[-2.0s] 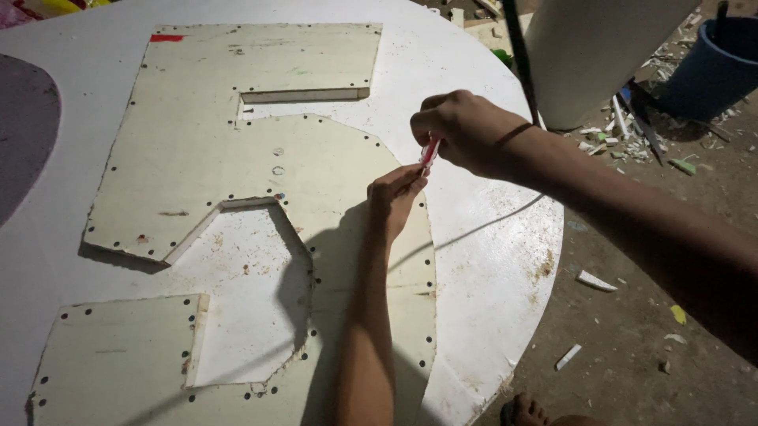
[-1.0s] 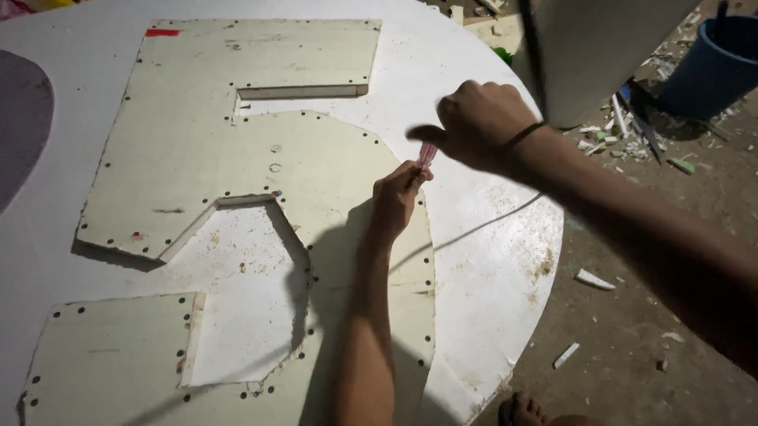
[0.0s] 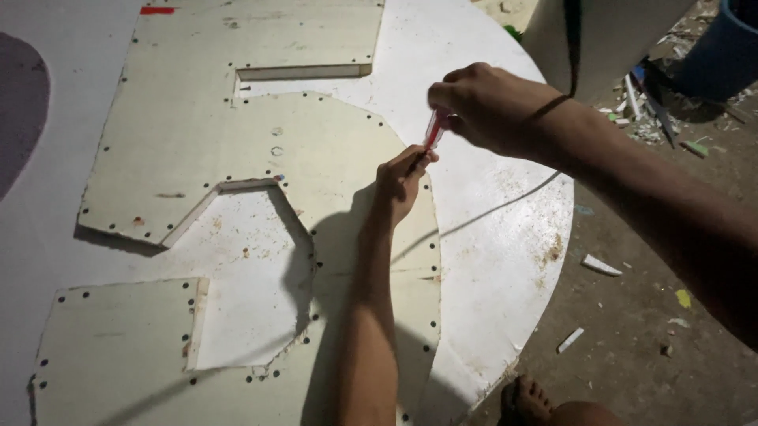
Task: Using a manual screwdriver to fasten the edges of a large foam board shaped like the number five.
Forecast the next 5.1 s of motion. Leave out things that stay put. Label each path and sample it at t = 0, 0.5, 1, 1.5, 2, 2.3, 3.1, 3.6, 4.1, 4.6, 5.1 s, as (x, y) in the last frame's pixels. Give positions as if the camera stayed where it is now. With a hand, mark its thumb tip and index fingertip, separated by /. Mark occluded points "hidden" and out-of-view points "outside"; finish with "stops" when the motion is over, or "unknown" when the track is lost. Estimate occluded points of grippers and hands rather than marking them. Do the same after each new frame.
red-handled screwdriver: (435, 130) (436, 143) (437, 136) (433, 131) (431, 134) (438, 140) (436, 139) (445, 148) (438, 158) (453, 143) (451, 158)
left hand: (428, 158)/(433, 158) (433, 163)/(435, 153) (429, 164)/(432, 154) (424, 165)/(431, 157) (427, 163)/(433, 155) (426, 165)/(434, 150) (425, 167)/(437, 160) (407, 157)/(410, 145) (410, 158)/(414, 143) (411, 151)/(416, 137) (360, 157)/(350, 138)
right hand: (438, 123)/(442, 116) (434, 117)/(458, 133) (434, 111)/(468, 127) (436, 120)/(460, 112) (440, 118)/(436, 111) (440, 103)/(461, 125) (443, 131)/(443, 114) (448, 129)/(461, 123) (438, 143)/(455, 141) (455, 130)/(482, 134) (458, 154)/(477, 160)

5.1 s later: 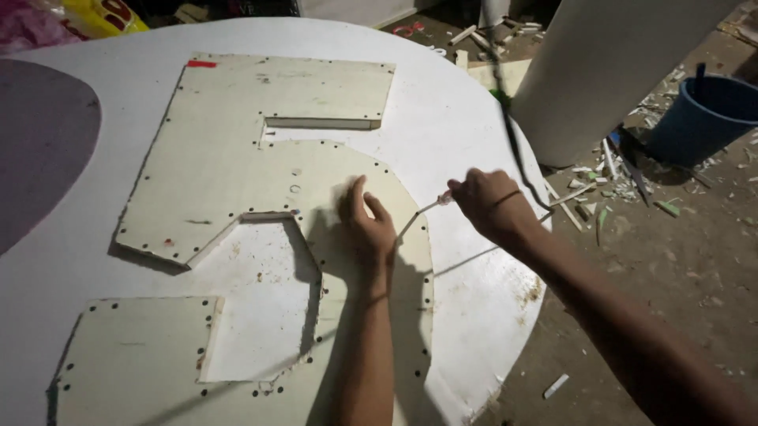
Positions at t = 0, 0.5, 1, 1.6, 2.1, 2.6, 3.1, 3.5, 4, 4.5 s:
red-handled screwdriver: (445, 198) (527, 279) (529, 278) (516, 246) (445, 211) (450, 208) (454, 207) (437, 207) (423, 207) (420, 215)
large foam board number five: (319, 211) (318, 219) (325, 224) (338, 252) stops
left hand: (368, 195)/(360, 179) (358, 227)/(299, 235) (349, 271)/(323, 287) (349, 340)/(327, 348) (377, 269)/(352, 258) (382, 262)/(357, 253) (381, 261)/(357, 253) (383, 261)/(359, 255) (378, 258)/(353, 247) (377, 257)/(352, 248)
right hand: (451, 195)/(467, 200) (552, 269)/(543, 275) (548, 265)/(545, 276) (527, 243)/(528, 234) (459, 196)/(458, 195) (453, 201)/(457, 190) (462, 199)/(463, 182) (419, 194)/(424, 194) (408, 163)/(423, 181) (420, 154)/(424, 180)

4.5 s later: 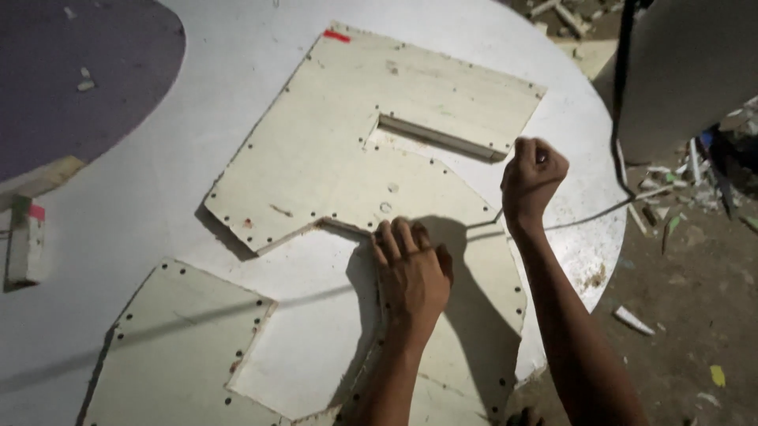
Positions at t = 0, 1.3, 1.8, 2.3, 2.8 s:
red-handled screwdriver: (502, 209) (511, 204) (546, 220) (645, 303) (605, 403)
left hand: (444, 244)/(418, 228) (447, 241)/(421, 225) (461, 269)/(439, 251) unknown
right hand: (520, 140)/(519, 172) (547, 147)/(535, 177) (554, 199)/(545, 214) (647, 305)/(629, 294) (595, 408)/(586, 393)

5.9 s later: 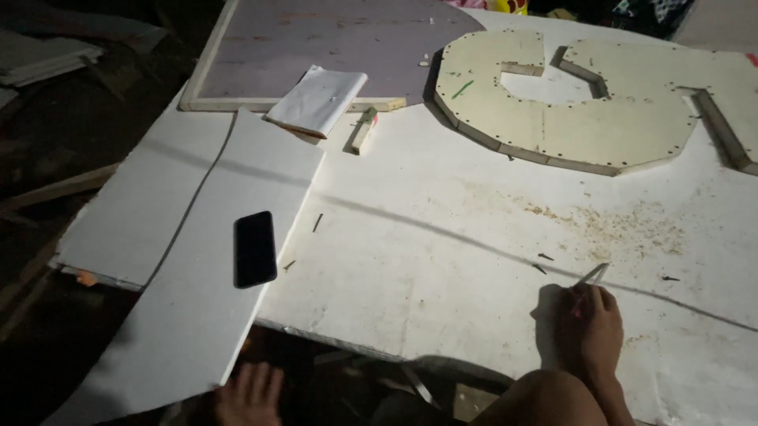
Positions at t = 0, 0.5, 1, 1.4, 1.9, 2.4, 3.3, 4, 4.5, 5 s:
red-handled screwdriver: (584, 291) (585, 288) (579, 290) (578, 289) (580, 291) (581, 296) (584, 295) (622, 324) (617, 336) (615, 335)
curved white foam sheet: (219, 254) (220, 259) (213, 251) (196, 252) (204, 251) (208, 256) (236, 269) (274, 239) stops
black smartphone: (255, 250) (255, 250) (250, 244) (231, 241) (241, 246) (245, 249) (281, 248) (284, 280) stops
long pale wooden strip: hidden hidden (235, 336) (235, 336) (235, 336) (235, 336) (235, 336) (318, 313) (335, 303) (362, 282)
left hand: (234, 386)/(236, 375) (191, 370)/(197, 366) (198, 368)/(190, 354) (155, 364)/(167, 353) (167, 365)/(178, 355) (236, 365)/(202, 346) (271, 359)/(289, 350) (321, 364)/(315, 351) (338, 368)/(349, 344) (357, 359)/(378, 360)
right hand: (571, 308)/(575, 290) (577, 305)/(579, 286) (569, 303)/(574, 285) (568, 299)/(572, 283) (572, 298)/(575, 286) (566, 304)/(572, 290) (570, 305)/(574, 288) (613, 309)/(600, 316) (608, 322)/(589, 329) (602, 322)/(589, 324)

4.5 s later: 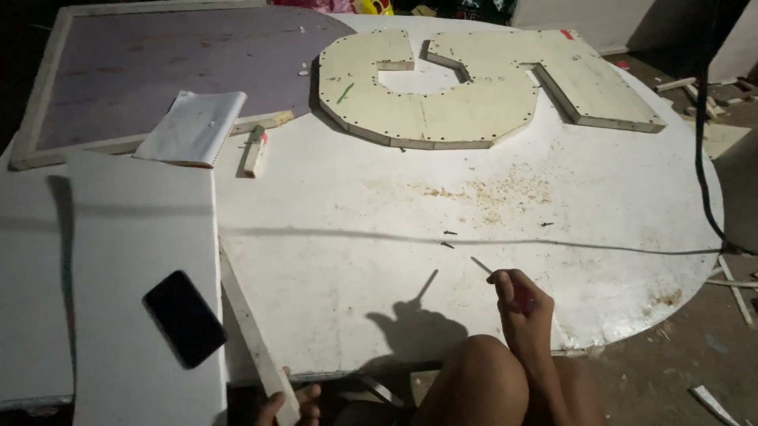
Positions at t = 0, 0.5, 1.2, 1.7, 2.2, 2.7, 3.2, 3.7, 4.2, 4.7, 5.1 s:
red-handled screwdriver: (509, 288) (508, 287) (557, 287) (656, 320) (699, 334) outside (746, 380) (743, 333) (723, 312) (724, 315) (732, 306)
long pale wooden strip: (255, 331) (276, 302) (427, 287) (423, 255) (487, 298) (406, 280) (443, 267) (469, 296) (476, 295) stops
left hand: (278, 396)/(286, 367) (294, 381)/(316, 374) (370, 360)/(353, 338) (365, 329)/(349, 307) (396, 344)/(397, 335) (338, 334)/(324, 319) (408, 310)/(397, 283) (496, 300)/(486, 282) (597, 312)/(599, 300) (635, 287)/(632, 284) (638, 260)/(637, 260)
right hand: (499, 278)/(488, 287) (496, 279)/(488, 283) (544, 282)/(549, 279) (651, 316)/(646, 311) (696, 329)/(689, 326) outside (737, 385)/(734, 374) (717, 326)/(719, 327) (713, 304)/(716, 308) (706, 307)/(710, 311) (713, 301)/(715, 307)

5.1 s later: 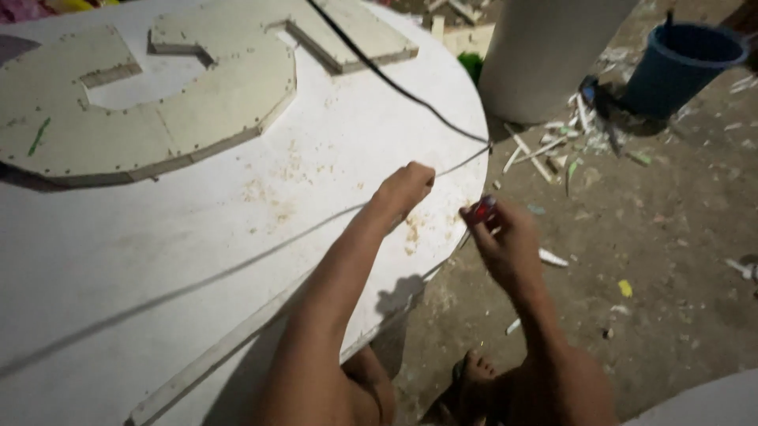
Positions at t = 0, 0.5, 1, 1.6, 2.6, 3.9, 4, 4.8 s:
red-handled screwdriver: (480, 213) (474, 221) (439, 226) (372, 222) (358, 219) (345, 203) stops
left hand: (427, 188)/(427, 188) (346, 214)/(345, 205) (344, 247)/(346, 236) (342, 253)/(342, 239) (342, 253)/(346, 243) (342, 243)/(346, 236) (343, 243)/(347, 236) (333, 244)/(350, 241)
right hand: (465, 215)/(471, 219) (462, 223)/(469, 227) (428, 228)/(434, 229) (363, 218)/(367, 212) (367, 210)/(370, 184) (359, 182)/(356, 171) (357, 183)/(357, 174) (360, 195)/(352, 184)

